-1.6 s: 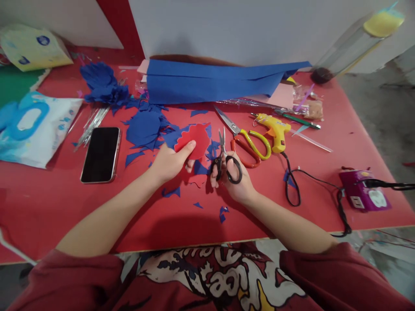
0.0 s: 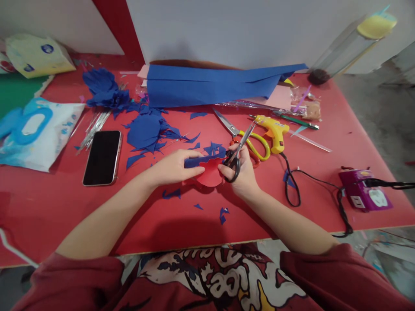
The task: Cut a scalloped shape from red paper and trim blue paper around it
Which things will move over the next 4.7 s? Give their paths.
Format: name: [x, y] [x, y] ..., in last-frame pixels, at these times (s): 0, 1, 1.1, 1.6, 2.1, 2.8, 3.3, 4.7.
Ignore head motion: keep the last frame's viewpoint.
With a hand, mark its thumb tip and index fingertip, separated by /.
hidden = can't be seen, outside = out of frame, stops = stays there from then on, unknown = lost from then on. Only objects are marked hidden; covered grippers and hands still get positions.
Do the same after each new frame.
red scalloped paper stacked on blue paper: [209, 170] [194, 161] [189, 155] [176, 141] [177, 144] [178, 147] [185, 151] [190, 156]
black-handled scissors: [236, 155] [228, 156] [222, 160] [208, 169] [206, 176] [209, 172] [209, 169] [211, 169]
left hand: [204, 169]/[206, 163] [194, 154]/[192, 153] [189, 148]/[186, 147] [173, 134]/[169, 135] [175, 136]/[172, 137] [177, 140]/[173, 140] [182, 144]/[182, 145] [192, 148]/[189, 148]
right hand: [217, 166]/[231, 152] [213, 167]/[224, 155] [210, 170]/[219, 158] [206, 182]/[203, 168] [210, 187]/[198, 173] [215, 182]/[200, 171] [216, 181]/[201, 170] [214, 178]/[206, 172]

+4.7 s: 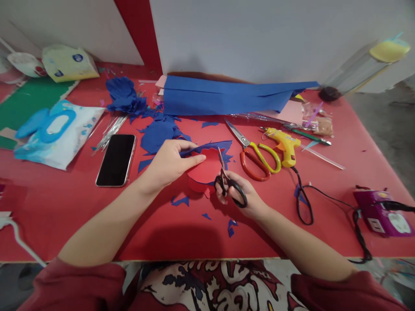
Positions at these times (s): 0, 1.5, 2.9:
left hand: [207, 157]/[204, 156] [210, 161]/[205, 159] [214, 164]/[210, 162]

